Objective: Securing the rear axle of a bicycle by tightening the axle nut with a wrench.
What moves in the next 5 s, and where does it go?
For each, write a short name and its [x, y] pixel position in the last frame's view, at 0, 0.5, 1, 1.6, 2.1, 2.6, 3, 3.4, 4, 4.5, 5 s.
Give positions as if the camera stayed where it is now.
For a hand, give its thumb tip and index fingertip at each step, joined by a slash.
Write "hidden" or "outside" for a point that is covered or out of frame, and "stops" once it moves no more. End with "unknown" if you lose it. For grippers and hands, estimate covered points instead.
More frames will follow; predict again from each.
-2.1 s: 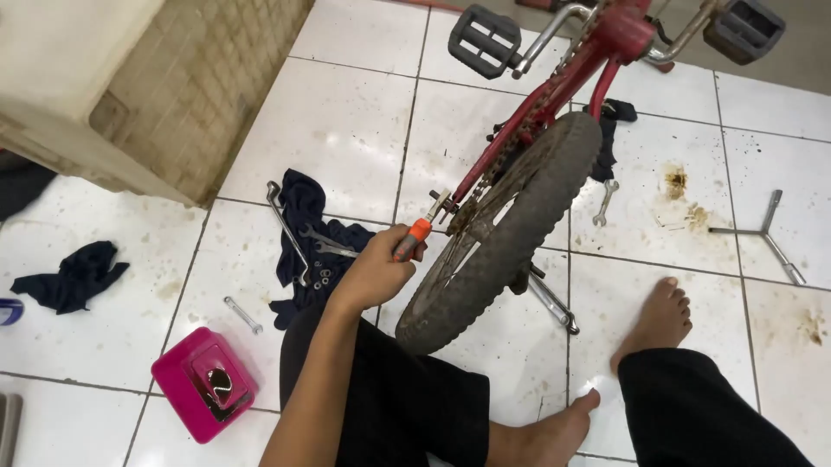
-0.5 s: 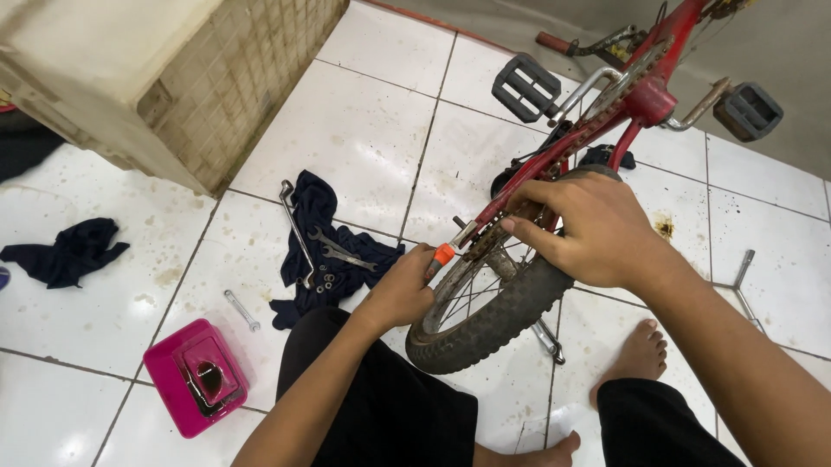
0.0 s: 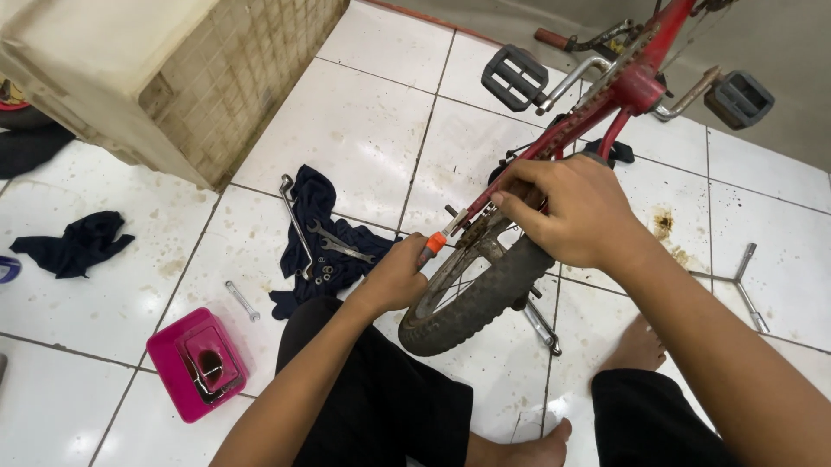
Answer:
orange-handled adjustable wrench: [435, 243] [420, 252] [410, 250] [405, 246] stops
long silver offset ring wrench: [540, 326] [540, 326] [519, 318] [532, 295] [559, 339] [558, 305] [588, 294] [583, 268] [588, 245] [589, 249] [541, 273]
left hand: [406, 280]/[429, 266] [404, 287]/[413, 281] [407, 284]/[405, 282] [417, 276]/[402, 275] [418, 271]/[405, 273] [405, 285]/[405, 279] [415, 279]/[406, 281] [419, 280]/[405, 283] [421, 278]/[409, 280] stops
right hand: [503, 203]/[504, 201] [607, 202]/[625, 183] [503, 312]/[508, 300] [523, 306]/[526, 290] [554, 341]/[543, 351] [545, 307]/[535, 317] [573, 294]/[560, 303] [562, 270]/[546, 276] [555, 242]/[555, 257] [552, 251]/[558, 259] [517, 282]/[525, 276]

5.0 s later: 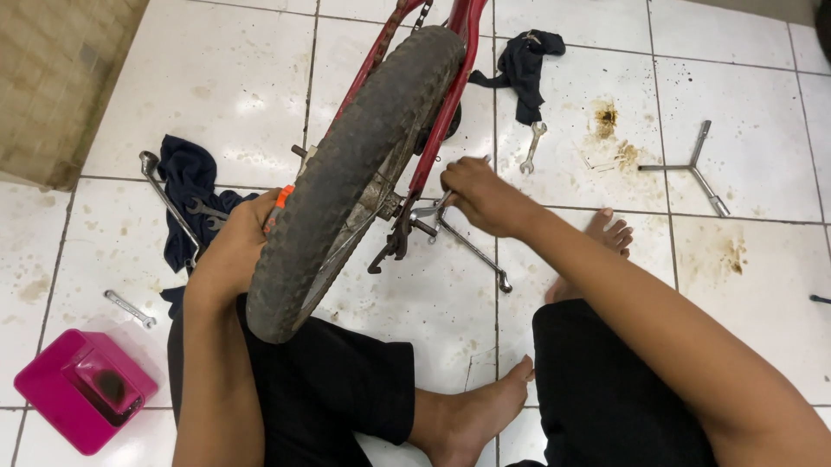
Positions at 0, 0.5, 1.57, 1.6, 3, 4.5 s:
long silver offset ring wrench: [453, 189] [398, 284] [421, 315] [419, 315] [419, 311] [465, 143]
right hand: [439, 206]/[450, 197] [412, 255]/[397, 300] [411, 277]/[400, 302] [408, 279]/[398, 303] [409, 334]/[414, 324] [477, 144]/[470, 144]

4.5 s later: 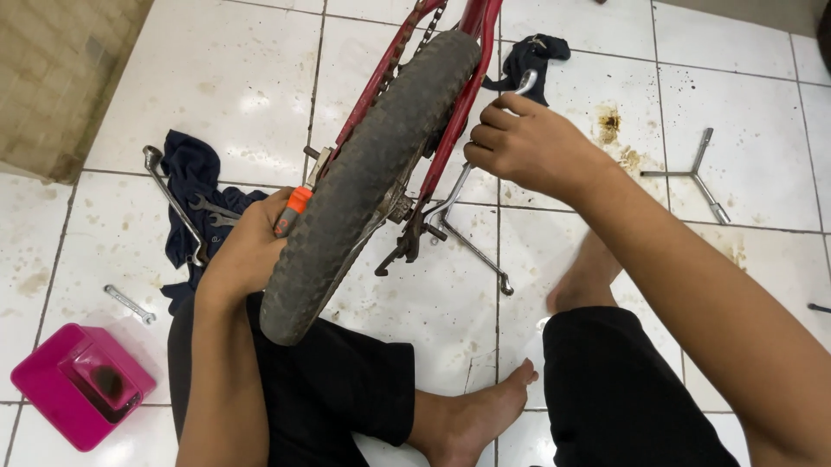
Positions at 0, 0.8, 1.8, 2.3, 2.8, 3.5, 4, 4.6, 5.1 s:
long silver offset ring wrench: [479, 148] [500, 151] [448, 204] [422, 260] [423, 253] [481, 170] [506, 162] [507, 168] [527, 202]
left hand: [322, 233]/[323, 219] [295, 250]/[316, 242] [295, 249]/[308, 246] [296, 248]/[307, 249] [299, 251]/[315, 247] [306, 249]/[318, 241] [301, 249]/[321, 235] [324, 235]/[322, 233] [329, 230]/[320, 233]
right hand: [492, 149]/[485, 149] [493, 139]/[507, 156] [449, 207]/[448, 201] [408, 269]/[406, 284] [410, 261]/[409, 271] [486, 153]/[526, 126] [512, 142]/[532, 118] [535, 135]/[539, 125] [556, 155]/[562, 146]

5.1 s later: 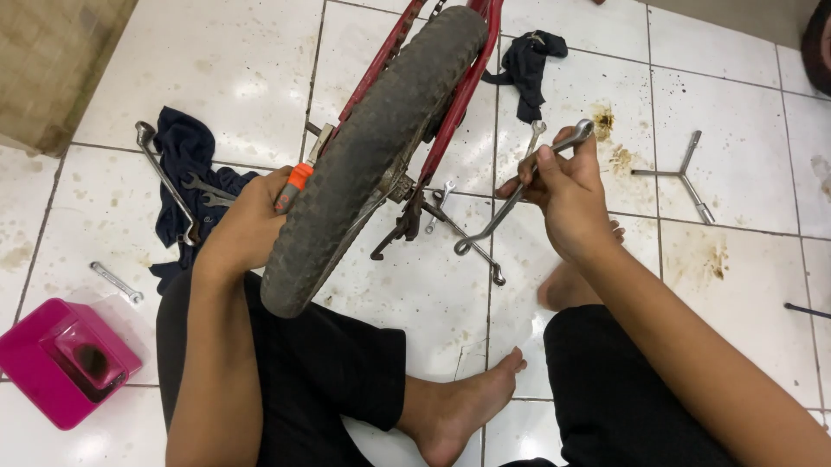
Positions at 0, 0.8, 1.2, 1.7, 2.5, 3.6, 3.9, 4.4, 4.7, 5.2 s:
long silver offset ring wrench: [521, 191] [487, 170] [484, 153] [506, 158] [492, 167] [490, 160] [495, 163] [480, 184] [467, 197] [471, 177]
right hand: [551, 145]/[557, 136] [522, 135]/[523, 141] [520, 100]/[523, 111] [537, 127]/[532, 130] [548, 119]/[531, 134] [532, 113]/[532, 118] [536, 117]/[535, 119] [469, 177]/[473, 181] [455, 184]/[451, 195] [464, 172]/[463, 175]

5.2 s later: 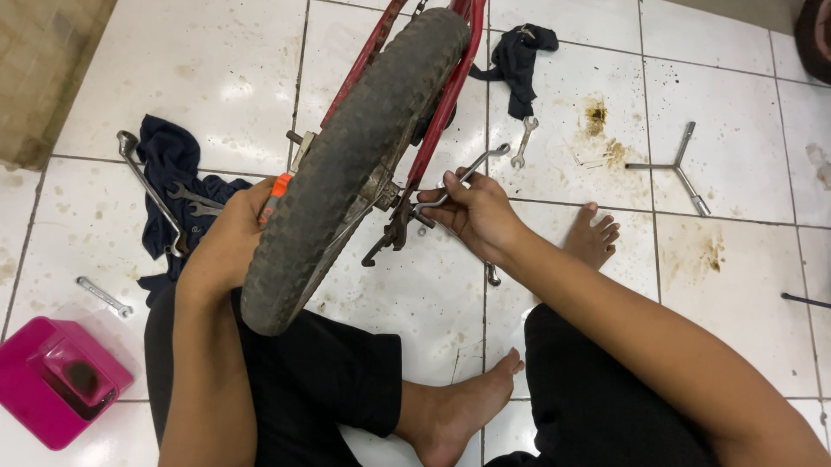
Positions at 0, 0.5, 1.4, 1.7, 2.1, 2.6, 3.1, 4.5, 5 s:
long silver offset ring wrench: [462, 178] [454, 183] [444, 174] [452, 170] [453, 167] [485, 144] [490, 149] [458, 194] [467, 193]
right hand: [454, 173]/[454, 176] [434, 185]/[487, 158] [432, 200]/[441, 162] [434, 198]/[442, 169] [446, 150]/[444, 175] [462, 154]/[461, 165] [455, 173]/[452, 177] [446, 192]/[451, 184] [445, 204]/[468, 183]

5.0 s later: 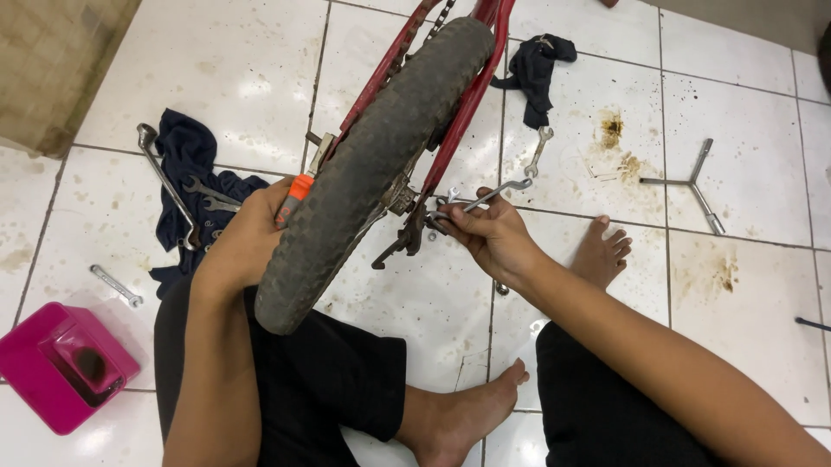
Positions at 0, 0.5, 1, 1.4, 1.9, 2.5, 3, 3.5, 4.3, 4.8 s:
long silver offset ring wrench: [480, 200] [457, 194] [441, 227] [434, 220] [433, 211] [441, 201] [431, 208] [482, 167] [507, 172] [481, 193]
left hand: [328, 222]/[323, 216] [330, 221]/[323, 217] [332, 224]/[324, 221] [330, 223]/[323, 215] [331, 223]/[323, 211] [330, 222]/[322, 215] [328, 223]/[320, 225] [325, 220]/[319, 222] [311, 212]/[313, 215] [322, 228]/[322, 213]
right hand: [458, 210]/[481, 190] [439, 225]/[441, 207] [433, 239]/[434, 243] [434, 234]/[441, 233] [447, 224]/[433, 207] [437, 200]/[457, 188] [429, 196]/[426, 204] [462, 176]/[473, 167] [494, 174]/[504, 168] [483, 184]/[489, 180]

